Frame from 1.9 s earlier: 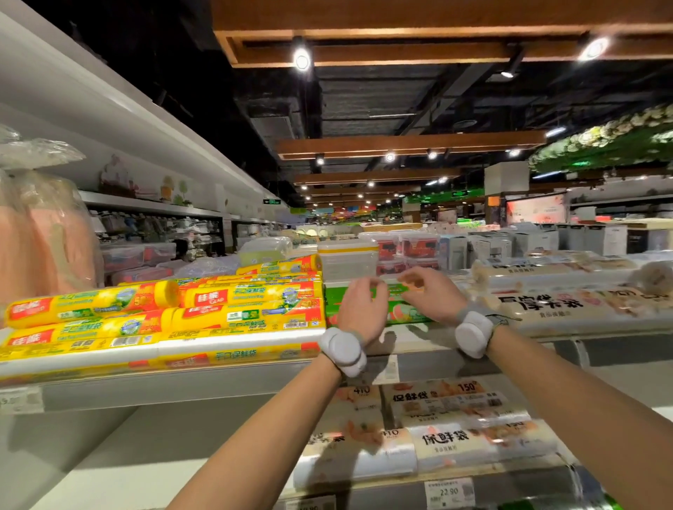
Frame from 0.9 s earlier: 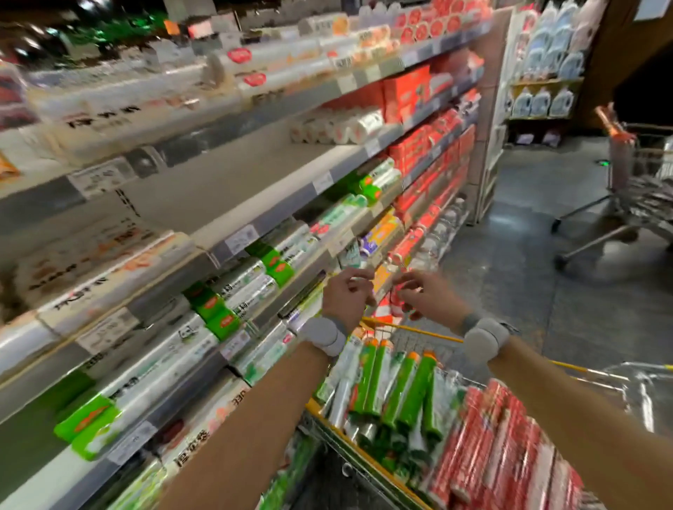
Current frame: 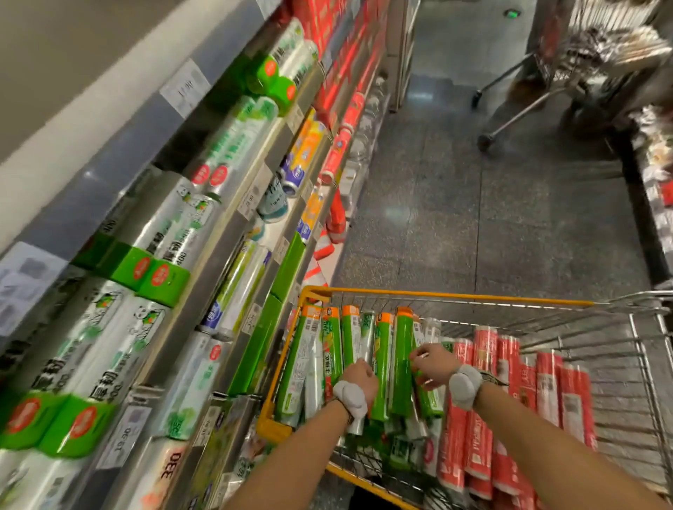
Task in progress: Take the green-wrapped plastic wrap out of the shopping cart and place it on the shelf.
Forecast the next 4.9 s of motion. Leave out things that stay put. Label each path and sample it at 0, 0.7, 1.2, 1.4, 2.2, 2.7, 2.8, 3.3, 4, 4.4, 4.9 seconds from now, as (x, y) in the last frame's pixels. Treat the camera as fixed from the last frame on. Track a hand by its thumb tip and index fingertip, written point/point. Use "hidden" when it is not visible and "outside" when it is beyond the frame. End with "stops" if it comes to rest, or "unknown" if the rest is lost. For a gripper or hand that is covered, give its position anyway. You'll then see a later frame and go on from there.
green plastic wrap roll with orange end: (403, 363) (404, 361) (402, 359) (400, 346) (220, 477) hidden hidden hidden hidden hidden hidden
left hand: (371, 374)/(371, 378) (386, 376)/(378, 353) (399, 359)/(385, 354) (408, 364)/(386, 354) outside unknown
right hand: (414, 359)/(413, 361) (392, 361)/(411, 366) (393, 347)/(402, 362) (396, 337)/(397, 350) outside/(207, 477) unknown

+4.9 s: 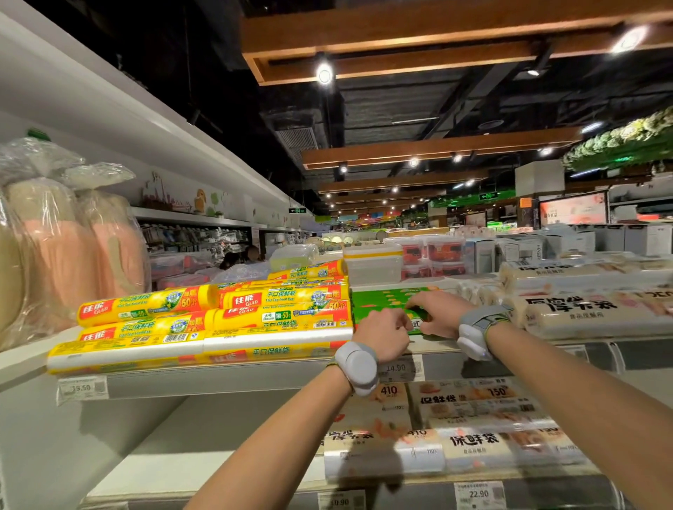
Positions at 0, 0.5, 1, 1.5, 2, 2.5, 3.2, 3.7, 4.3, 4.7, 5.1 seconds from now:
green plastic wrap roll with orange end: hidden hidden hidden hidden hidden hidden outside outside (515, 456) (471, 379) (421, 323)
left hand: (397, 331)/(410, 330) (404, 308)/(412, 301) (638, 501)/(649, 457) outside outside outside outside outside (441, 418)/(430, 431) (418, 352)/(417, 362) (395, 326)/(378, 315)
right hand: (421, 320)/(405, 305) (420, 308)/(414, 288) outside outside unknown

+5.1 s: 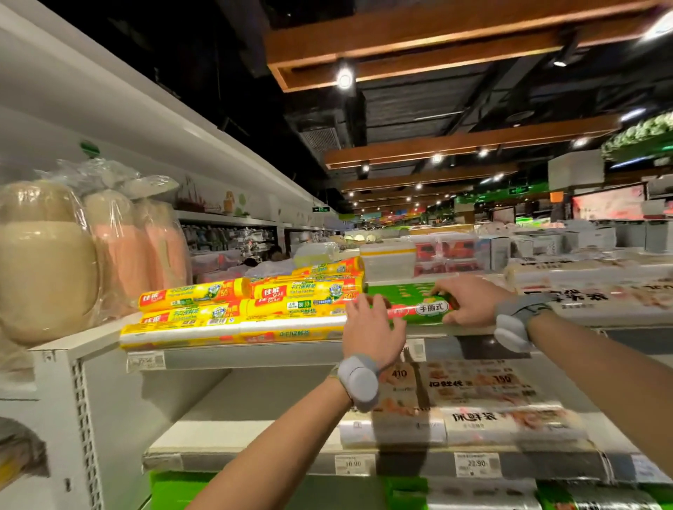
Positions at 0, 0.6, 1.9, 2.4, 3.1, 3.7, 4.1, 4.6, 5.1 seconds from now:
left hand: (396, 312)/(384, 303) (414, 325)/(408, 316) (408, 326)/(401, 313) (407, 324)/(399, 309) (407, 310)/(404, 301) outside outside outside outside
right hand: (441, 319)/(429, 292) (442, 308)/(432, 301) (436, 325)/(423, 298) (430, 324)/(423, 300) (420, 312)/(420, 289) outside outside outside outside

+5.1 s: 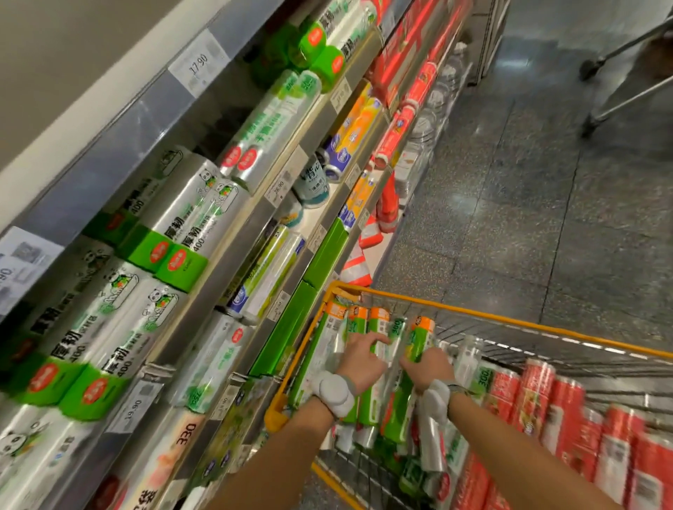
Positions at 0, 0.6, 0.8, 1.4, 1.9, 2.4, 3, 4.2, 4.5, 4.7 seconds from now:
green plastic wrap roll with orange end: (408, 379) (402, 367) (354, 453) hidden hidden hidden hidden hidden hidden hidden
left hand: (386, 362)/(392, 346) (408, 440)/(362, 384) outside unknown
right hand: (399, 354)/(418, 371) (390, 346)/(396, 368) (350, 405)/(355, 428) unknown

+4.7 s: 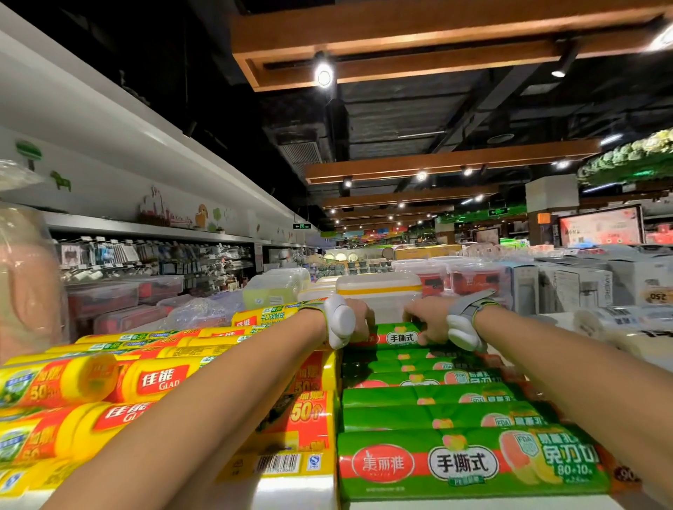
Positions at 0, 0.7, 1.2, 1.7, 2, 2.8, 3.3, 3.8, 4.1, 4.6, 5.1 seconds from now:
left hand: (357, 328)/(367, 322) (369, 316)/(371, 307) (434, 260)/(450, 237) unknown
right hand: (416, 336)/(408, 319) (403, 322)/(401, 299) (486, 289)/(474, 277) unknown

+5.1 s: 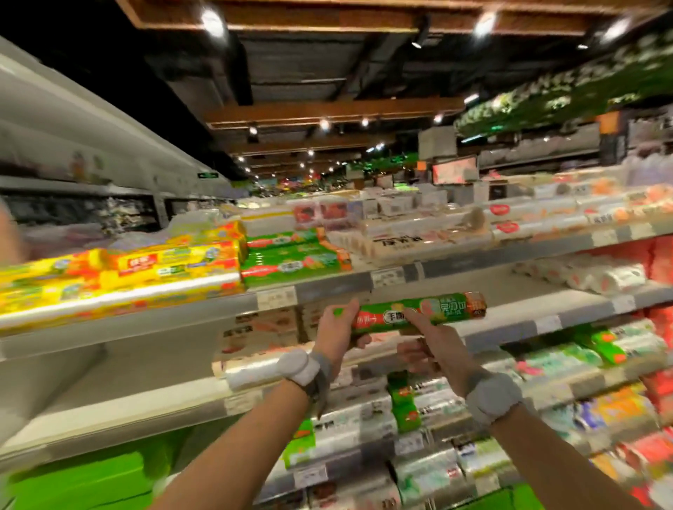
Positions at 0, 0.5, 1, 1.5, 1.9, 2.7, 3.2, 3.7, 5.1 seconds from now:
green plastic wrap roll with orange end: (410, 313) (274, 240) (251, 225) (271, 227) (273, 238) (280, 242) (279, 242) (278, 236) hidden
left hand: (357, 299)/(355, 313) (240, 226)/(243, 241) (225, 210)/(229, 221) (238, 209)/(242, 209) (245, 225)/(246, 230) (266, 242)/(263, 234) (262, 244)/(258, 238) (269, 198)/(273, 196) (647, 443)/(664, 441)
right hand: (401, 311)/(399, 333) (309, 244)/(302, 217) (269, 231)/(255, 204) (294, 224)/(281, 214) (290, 238)/(285, 229) (297, 244)/(291, 229) (295, 248)/(291, 231) (281, 205)/(284, 197) outside

